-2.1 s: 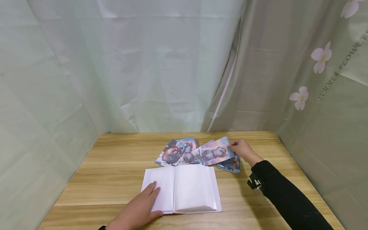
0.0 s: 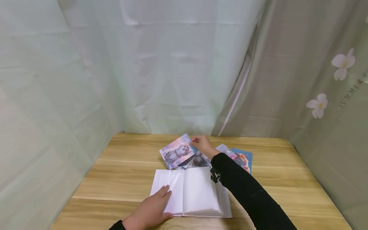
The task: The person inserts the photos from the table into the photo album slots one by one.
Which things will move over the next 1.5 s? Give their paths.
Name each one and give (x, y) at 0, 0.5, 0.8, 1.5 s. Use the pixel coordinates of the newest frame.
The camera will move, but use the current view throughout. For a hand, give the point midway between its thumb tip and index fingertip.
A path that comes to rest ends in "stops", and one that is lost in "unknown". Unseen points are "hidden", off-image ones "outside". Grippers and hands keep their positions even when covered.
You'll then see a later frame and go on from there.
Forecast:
pastel kitten photo: (178, 152) (178, 157) stops
right hand: (184, 144) (184, 148) (182, 147) (175, 142)

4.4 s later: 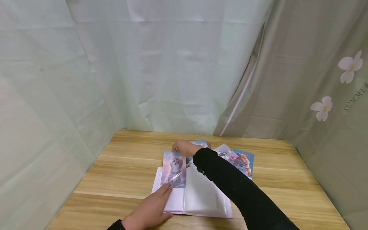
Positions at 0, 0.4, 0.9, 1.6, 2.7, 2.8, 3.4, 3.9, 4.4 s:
pastel kitten photo: (174, 169) (174, 174) (173, 179) (173, 182) (173, 188) stops
left hand: (166, 202) (166, 202) (166, 202) (165, 202) (165, 202) (165, 202) (165, 202) (167, 201) (175, 199)
right hand: (169, 152) (169, 157) (168, 162) (168, 164) (167, 169) (167, 169) (168, 169) (169, 166) (180, 157)

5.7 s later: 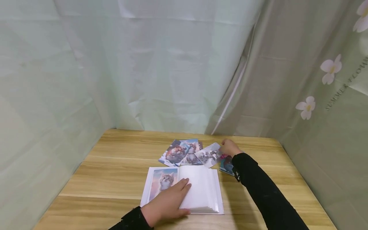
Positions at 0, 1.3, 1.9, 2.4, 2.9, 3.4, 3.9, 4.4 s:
gray and pink animal photo: (210, 155) (214, 151) (207, 142) (197, 147) (196, 151) (196, 152) stops
right hand: (215, 147) (222, 145) (215, 137) (204, 140) (202, 141) (198, 139) (195, 137) (195, 139)

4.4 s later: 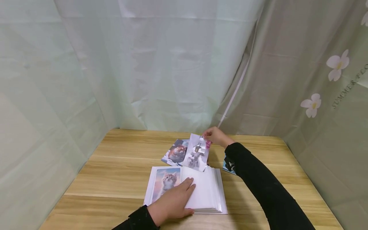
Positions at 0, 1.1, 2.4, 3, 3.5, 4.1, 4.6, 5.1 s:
gray and pink animal photo: (197, 153) (196, 153) (195, 163) (195, 169) (195, 173) (196, 177) stops
right hand: (198, 138) (194, 138) (191, 148) (190, 154) (190, 157) (190, 160) stops

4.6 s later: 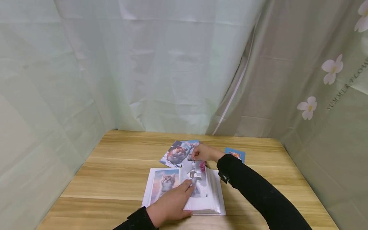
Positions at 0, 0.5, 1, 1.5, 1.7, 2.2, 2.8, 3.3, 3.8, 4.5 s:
gray and pink animal photo: (194, 178) (194, 179) (194, 181) (194, 183) (195, 184) (194, 186) (194, 188) (194, 188) (194, 188) (191, 180)
right hand: (187, 160) (186, 161) (186, 162) (186, 164) (185, 165) (186, 168) (185, 169) (186, 168) (190, 164) (203, 154)

